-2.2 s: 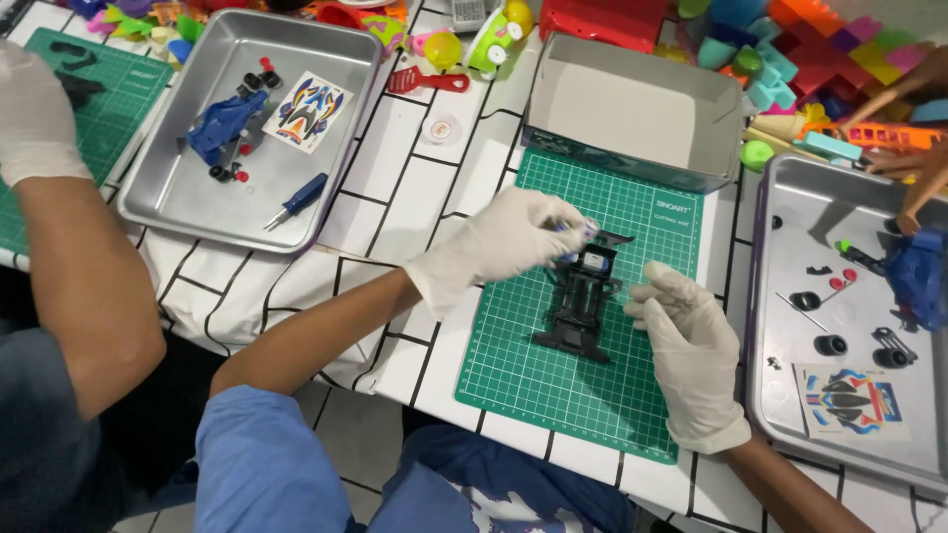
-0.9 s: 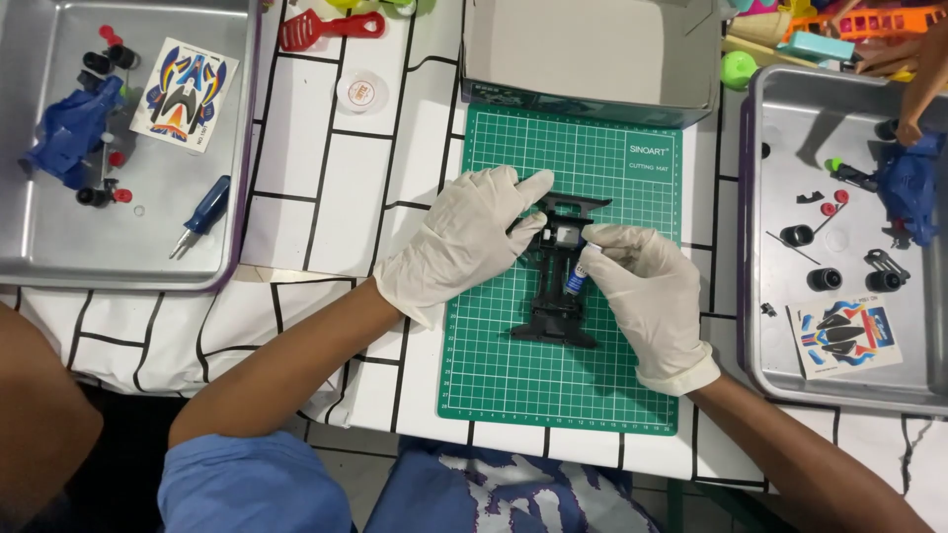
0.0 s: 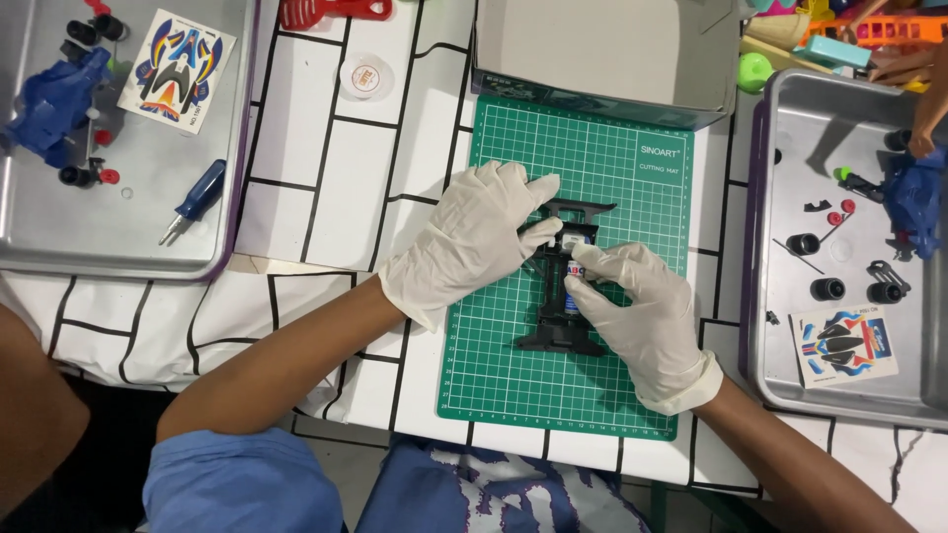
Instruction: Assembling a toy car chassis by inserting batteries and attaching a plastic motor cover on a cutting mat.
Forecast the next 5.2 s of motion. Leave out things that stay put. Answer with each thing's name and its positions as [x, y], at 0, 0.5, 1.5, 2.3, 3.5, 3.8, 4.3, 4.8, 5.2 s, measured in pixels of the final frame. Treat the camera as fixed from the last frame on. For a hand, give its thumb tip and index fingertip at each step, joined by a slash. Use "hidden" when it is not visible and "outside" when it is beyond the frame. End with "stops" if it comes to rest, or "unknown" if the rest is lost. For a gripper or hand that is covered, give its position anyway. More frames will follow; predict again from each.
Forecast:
black toy car chassis: [564, 278] [566, 277] [573, 291] [573, 275] [582, 264] [580, 268] [580, 268] [581, 269] [600, 269]
blue and white AA battery: [573, 289] [574, 288] [575, 299] [578, 282] [579, 246] [576, 250] [572, 254] [575, 250] [591, 258]
blue and white AA battery: hidden hidden [601, 259] [638, 244] [636, 244] [608, 252] [591, 265] [592, 260] [609, 269]
left hand: [564, 225]/[521, 203] [565, 241]/[521, 201] [575, 276]/[656, 201] [549, 226]/[545, 210] [569, 246]/[544, 251] [574, 260]/[525, 258] [573, 267]/[530, 260] [584, 271]/[557, 246] [605, 236]/[589, 237]
right hand: [564, 282]/[580, 253] [574, 278]/[580, 251] [611, 273]/[623, 247] [638, 243]/[654, 218] [633, 229]/[658, 207] [603, 238]/[625, 216] [588, 246]/[603, 222] [629, 233]/[646, 194] [626, 249]/[671, 190]

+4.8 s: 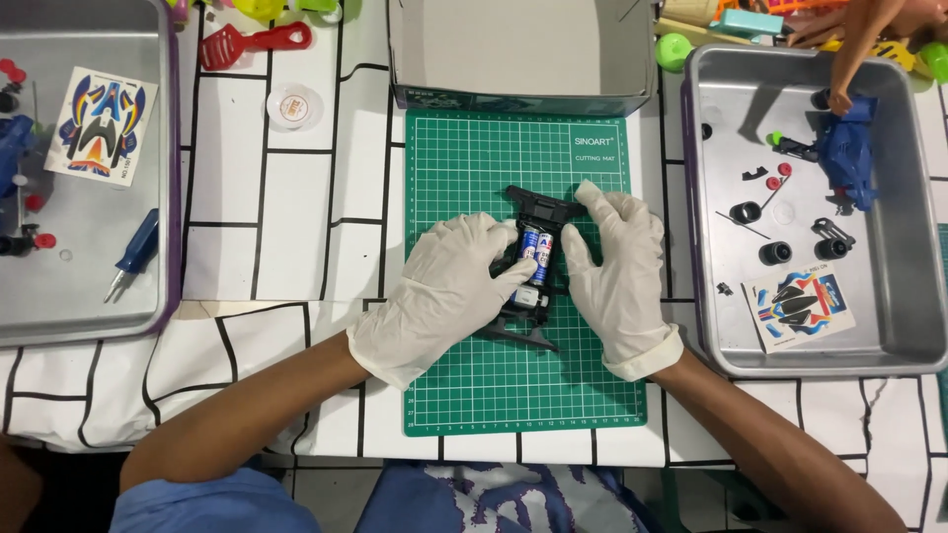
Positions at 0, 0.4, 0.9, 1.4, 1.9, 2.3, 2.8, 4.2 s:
blue and white AA battery: [527, 250] [538, 257] [525, 274] [517, 277] [521, 277] stops
blue and white AA battery: [542, 258] [554, 266] [546, 274] [537, 280] [540, 278] stops
left hand: [535, 270]/[507, 249] [543, 234]/[532, 236] [528, 233]/[532, 245] [508, 241]/[506, 249] [515, 236]/[513, 248] stops
right hand: [571, 227]/[581, 187] [566, 244]/[601, 180] [548, 257]/[559, 226] [549, 258]/[545, 233] [551, 259]/[545, 237] [550, 258]/[545, 236] [546, 260]/[546, 226] [575, 247]/[575, 211]

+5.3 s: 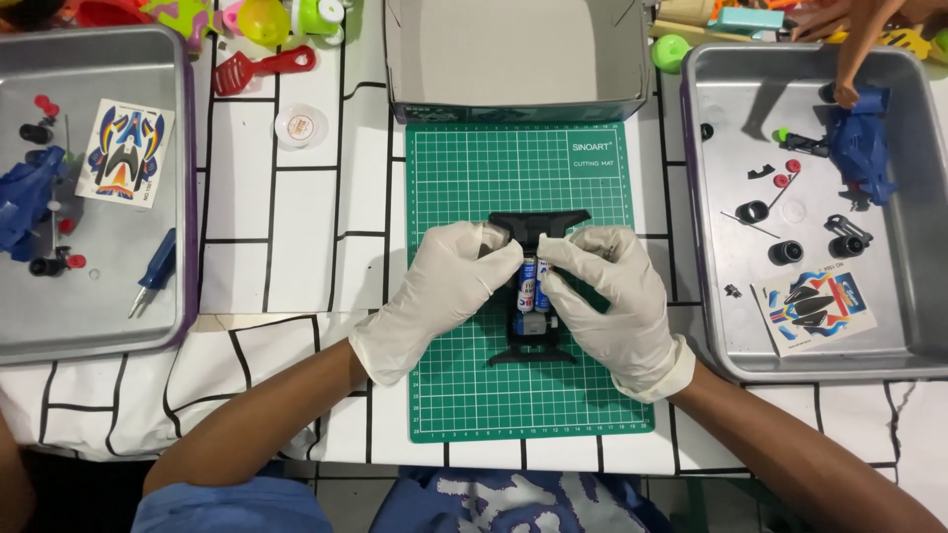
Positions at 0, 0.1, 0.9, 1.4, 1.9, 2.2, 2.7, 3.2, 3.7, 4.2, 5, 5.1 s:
left hand: [514, 241]/[508, 273] [513, 241]/[505, 273] [522, 243]/[514, 262] [523, 242]/[514, 257] [525, 244]/[517, 255] [524, 243]/[515, 256] [517, 232]/[517, 269] [521, 240]/[511, 273] [509, 249]/[494, 275] [509, 243]/[484, 279] [513, 242]/[500, 268] [511, 239]/[499, 264]
right hand: [553, 268]/[543, 241] [555, 268]/[539, 243] [550, 266]/[544, 251] [555, 266]/[547, 246] [554, 264]/[551, 239] [562, 259]/[551, 245] [558, 264]/[548, 253] [587, 242]/[574, 221] [540, 279]/[520, 252] [530, 287]/[513, 244] [521, 293]/[521, 256] [532, 285]/[527, 258]

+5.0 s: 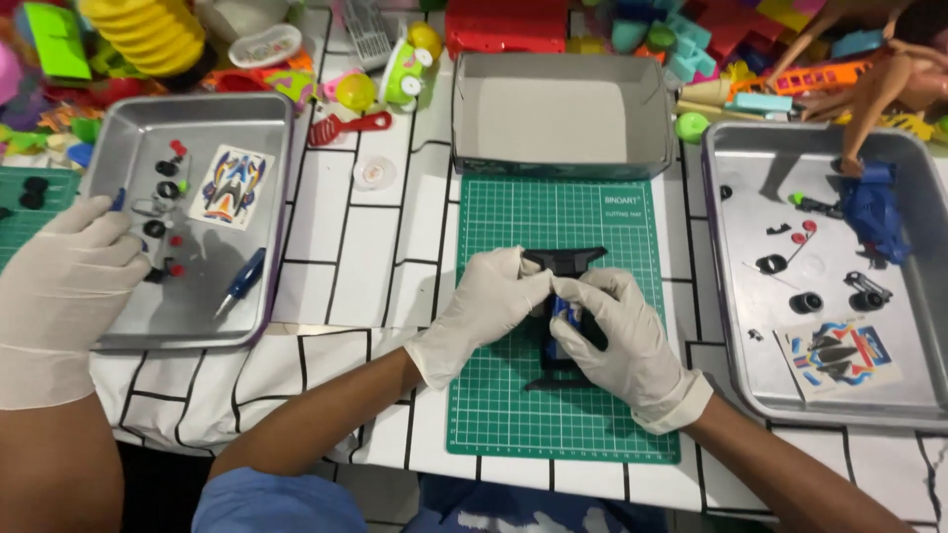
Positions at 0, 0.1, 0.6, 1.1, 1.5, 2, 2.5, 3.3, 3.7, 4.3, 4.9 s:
black toy car chassis: [563, 318] [561, 318] [556, 318] [568, 313] [565, 312] [568, 306] [568, 306] [568, 306] [568, 306] [564, 310] [570, 293]
blue and white AA battery: [558, 311] [559, 319] [561, 323] [604, 288] [610, 270] [563, 318] [366, 162] [231, 235] [219, 236] stops
blue and white AA battery: [572, 314] [570, 313] [571, 323] [606, 303] [613, 288] [576, 320] [429, 283] [244, 237] [236, 244] stops
left hand: [553, 275]/[539, 297] [551, 273]/[539, 295] [542, 269]/[543, 286] [550, 267]/[547, 277] [559, 264]/[537, 274] [581, 332]/[582, 309] [387, 177]/[382, 161] [261, 231]/[219, 224] [269, 231]/[193, 216] [546, 292]/[533, 268] [567, 250]/[552, 243]
right hand: [558, 320]/[560, 286] [569, 314]/[565, 288] [571, 311]/[573, 310] [614, 277]/[621, 273] [632, 265]/[637, 257] [588, 325]/[590, 313] [652, 266]/[638, 254] [649, 258]/[636, 247] [645, 261]/[631, 249] [618, 266]/[617, 246] [604, 278]/[631, 225]

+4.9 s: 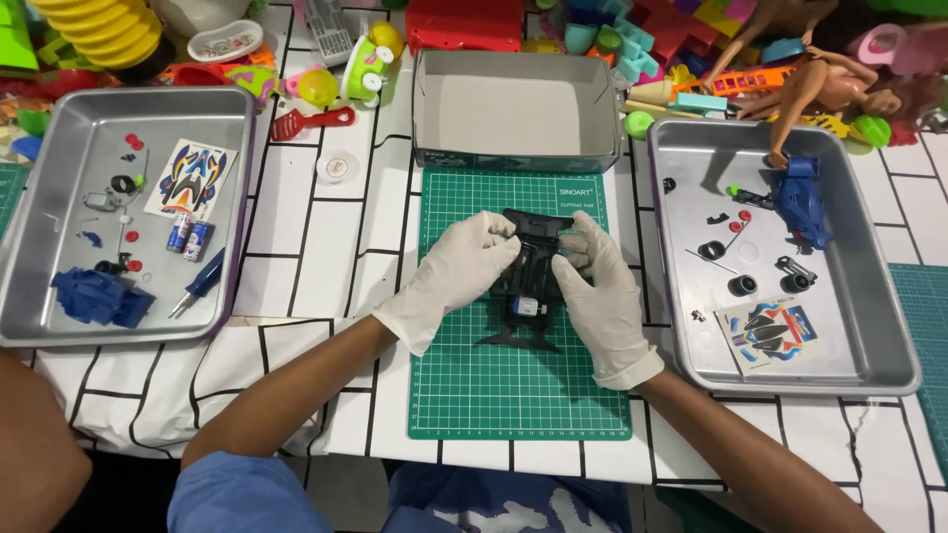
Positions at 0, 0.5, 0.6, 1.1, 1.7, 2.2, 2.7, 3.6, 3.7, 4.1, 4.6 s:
black toy car chassis: [527, 280] [519, 282] [518, 282] [515, 285] [508, 281] [504, 280] [506, 277] [511, 279] [513, 279] [512, 280] [517, 289]
small black plastic cover: [785, 264] [785, 264] [785, 264] [785, 264] [785, 264] [785, 264] [776, 256] [644, 259] [602, 260] [525, 243] hidden
left hand: [521, 237]/[509, 233] [507, 238]/[503, 246] [496, 231]/[504, 252] [506, 237]/[503, 257] [492, 242]/[497, 249] [489, 242]/[493, 251] [491, 241]/[496, 247] [493, 240]/[490, 257] [492, 241]/[501, 246] [497, 243]/[502, 239] [506, 250]/[503, 248]
right hand: [557, 264]/[581, 213] [537, 272]/[532, 230] [535, 273]/[526, 235] [528, 279]/[518, 245] [556, 277]/[553, 236] [794, 270]/[798, 249] [789, 276]/[788, 247] [657, 271]/[647, 244] [613, 275]/[605, 233] [546, 257]/[525, 221] [538, 264]/[513, 231]

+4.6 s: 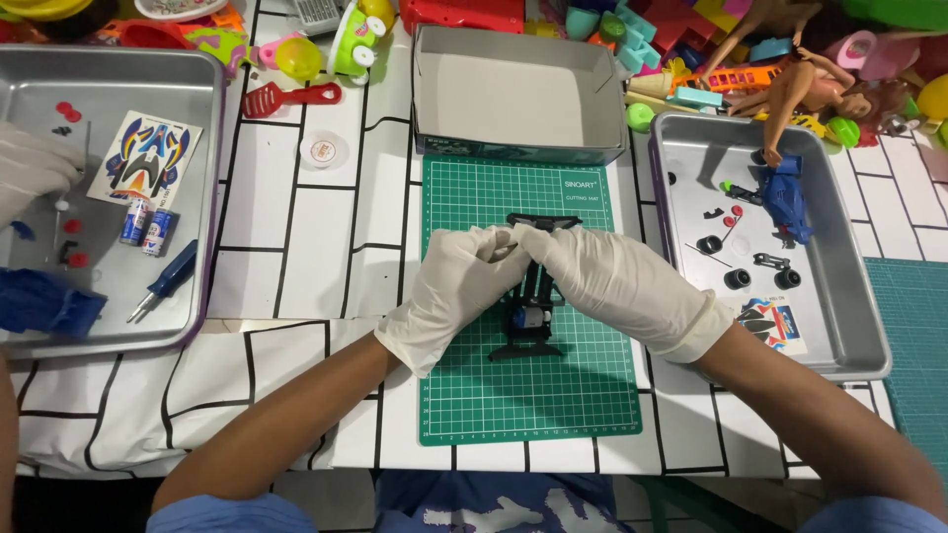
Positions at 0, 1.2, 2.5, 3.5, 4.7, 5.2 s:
left hand: [528, 250]/[520, 246] [545, 255]/[526, 270] [563, 264]/[535, 267] [535, 250]/[521, 244] [538, 246]/[523, 254] [522, 250]/[516, 249]
right hand: [563, 265]/[538, 231] [559, 267]/[554, 259] [571, 279]/[577, 284] [577, 272]/[584, 294] [592, 237]/[596, 214] [552, 278]/[566, 213]

